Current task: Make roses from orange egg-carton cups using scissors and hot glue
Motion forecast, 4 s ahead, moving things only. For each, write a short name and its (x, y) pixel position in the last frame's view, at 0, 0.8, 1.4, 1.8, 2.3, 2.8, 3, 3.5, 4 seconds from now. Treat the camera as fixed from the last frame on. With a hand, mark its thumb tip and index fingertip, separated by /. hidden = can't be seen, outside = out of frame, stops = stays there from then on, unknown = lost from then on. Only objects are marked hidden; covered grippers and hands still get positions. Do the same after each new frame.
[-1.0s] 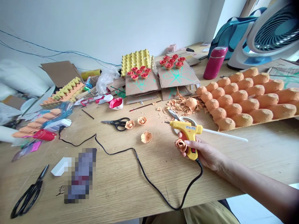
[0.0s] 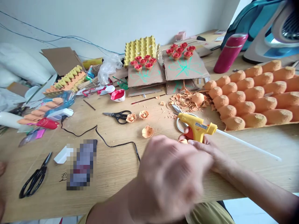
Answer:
yellow hot glue gun: (196, 129) (196, 128) (197, 128) (196, 128) (194, 129) (196, 130) (198, 128) (196, 127) (214, 120)
orange egg-carton rose bud: (183, 144) (181, 145) (181, 145) (181, 145) (187, 145) (179, 143) (176, 141) (180, 145) (170, 136)

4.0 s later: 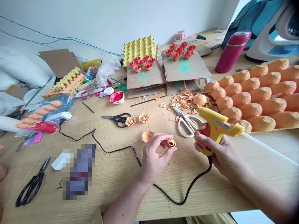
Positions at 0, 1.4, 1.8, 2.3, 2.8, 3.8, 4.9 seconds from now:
yellow hot glue gun: (218, 126) (202, 148) (202, 149) (203, 149) (201, 154) (207, 142) (204, 145)
orange egg-carton rose bud: (171, 143) (163, 138) stops
left hand: (175, 147)/(174, 139) (165, 141)/(166, 133) (165, 141)/(165, 134) (165, 140)/(165, 134) (164, 140)/(166, 134) (166, 143)/(164, 136) (164, 142)/(163, 137)
right hand: (199, 135)/(201, 132) (186, 151)/(185, 151) (186, 152)/(185, 151) (184, 152)/(188, 153) (186, 155)/(193, 163) (192, 145)/(197, 157) (189, 151)/(194, 159)

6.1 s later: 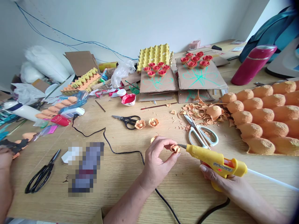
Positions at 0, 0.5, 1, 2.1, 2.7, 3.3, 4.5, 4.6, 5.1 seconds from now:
yellow hot glue gun: (219, 164) (222, 152) (201, 142) (202, 143) stops
orange egg-carton rose bud: (175, 149) (177, 150) (181, 155) (183, 158) (182, 157) (182, 156) (182, 158) stops
left hand: (176, 150)/(177, 146) (179, 154)/(178, 148) (183, 158)/(183, 154) (187, 161)/(185, 158) (185, 159)/(183, 158) (184, 158)/(187, 152) (185, 159)/(186, 156) stops
right hand: (200, 166)/(199, 167) (201, 155)/(205, 164) (187, 151)/(188, 150) (188, 154)/(189, 150) (187, 155)/(188, 151) (188, 155)/(189, 152) stops

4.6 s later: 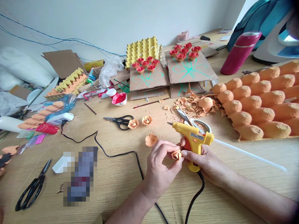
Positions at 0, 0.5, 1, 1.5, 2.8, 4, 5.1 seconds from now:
left hand: (180, 155)/(180, 152) (179, 155)/(181, 153) (179, 155)/(180, 152) (180, 154)/(181, 147) (178, 154)/(181, 150) (177, 154)/(178, 137) (173, 148)/(174, 144)

